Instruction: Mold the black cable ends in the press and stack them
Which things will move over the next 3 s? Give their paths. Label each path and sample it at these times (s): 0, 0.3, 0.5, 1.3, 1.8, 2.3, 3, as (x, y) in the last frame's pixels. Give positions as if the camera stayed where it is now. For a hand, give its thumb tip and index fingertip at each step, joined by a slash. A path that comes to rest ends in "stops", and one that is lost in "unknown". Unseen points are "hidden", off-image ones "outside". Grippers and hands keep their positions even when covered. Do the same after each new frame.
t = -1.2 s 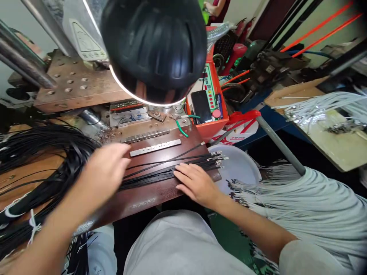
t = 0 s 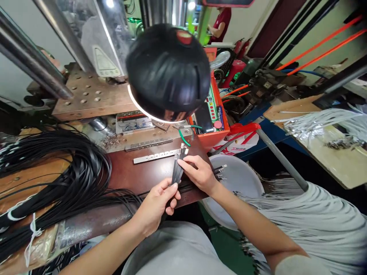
bunch of flat black cables: (175, 177) (173, 194) (172, 190) (170, 196) (174, 194) (168, 191) (169, 190)
left hand: (180, 182)/(178, 188) (156, 175)/(156, 169) (132, 164)/(108, 146) (136, 153)/(143, 152) (144, 160)/(152, 160) (131, 153)/(139, 143) (140, 159)/(147, 152)
right hand: (186, 169)/(178, 161) (176, 163)/(165, 159) (168, 154)/(162, 152) (162, 154)/(155, 153) (169, 159)/(160, 157) (170, 151)/(167, 150) (172, 151)/(164, 150)

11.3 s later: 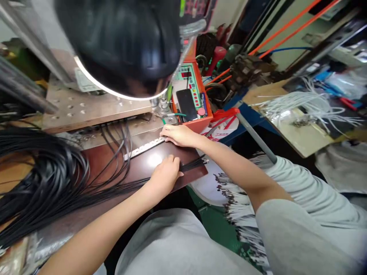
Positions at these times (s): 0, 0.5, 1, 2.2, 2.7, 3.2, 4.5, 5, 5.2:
bunch of flat black cables: (155, 180) (191, 158) (168, 176) (151, 182) (149, 182) (149, 183) (156, 184) (158, 185) (159, 185)
slotted metal jig bar: (146, 147) (153, 150) (153, 150) (153, 150) (154, 150) (155, 149) (150, 150) (158, 148) (162, 148)
left hand: (181, 173)/(178, 167) (195, 159)/(190, 167) (175, 163)/(177, 171) (135, 148)/(142, 144) (139, 148)/(142, 139) (138, 149)/(141, 139) (140, 151)/(143, 143) (147, 151)/(149, 153) (147, 153)/(150, 151)
right hand: (165, 139)/(161, 138) (214, 138)/(208, 132) (175, 158)/(166, 155) (149, 147)/(146, 145) (149, 146)/(144, 145) (148, 143)/(147, 145) (150, 153)/(143, 150) (160, 146)/(155, 144) (159, 146)/(155, 142)

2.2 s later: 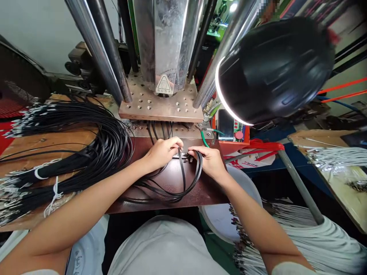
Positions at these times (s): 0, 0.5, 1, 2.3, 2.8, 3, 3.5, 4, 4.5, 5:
bunch of flat black cables: (183, 187) (180, 187) (181, 187) (184, 191) (187, 192) stops
slotted metal jig bar: (181, 156) (182, 156) (183, 155) (177, 155) (186, 155) (189, 156) (186, 154) (190, 156) (190, 156) (187, 156)
left hand: (177, 150)/(183, 149) (180, 151)/(185, 143) (178, 152)/(184, 143) (179, 154)/(183, 147) (184, 156)/(184, 158) (183, 157)/(185, 157) (181, 157)/(185, 154) (188, 156)/(188, 158) (187, 156)/(188, 158) (185, 157)/(188, 155)
right hand: (190, 153)/(187, 151) (189, 153)/(184, 150) (191, 150)/(188, 151) (186, 158)/(179, 154) (201, 157)/(195, 152) (199, 156)/(194, 150) (193, 156)/(193, 157) (202, 153)/(198, 150) (202, 154)/(195, 151) (199, 159)/(192, 157)

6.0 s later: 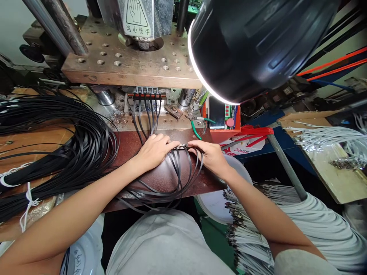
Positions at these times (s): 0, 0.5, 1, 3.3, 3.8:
bunch of flat black cables: (146, 122) (146, 122) (146, 122) (154, 131) (163, 150)
slotted metal jig bar: (147, 91) (147, 91) (147, 91) (156, 105) (162, 124)
slotted metal jig bar: (181, 147) (180, 147) (180, 146) (172, 148) (172, 148)
left hand: (169, 149)/(178, 144) (170, 148)/(179, 145) (170, 149)/(179, 146) (141, 109)/(143, 111) (156, 125)/(162, 127)
right hand: (190, 150)/(187, 146) (190, 144)/(184, 143) (192, 148)/(183, 144) (196, 120)/(192, 118) (166, 126)/(163, 128)

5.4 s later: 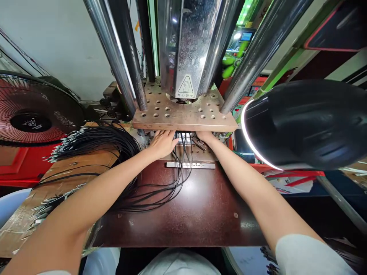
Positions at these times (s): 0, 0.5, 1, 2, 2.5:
left hand: (177, 140)/(175, 131) (180, 138)/(180, 131) (169, 136)/(168, 133) (126, 232)/(123, 246) (129, 230)/(126, 244)

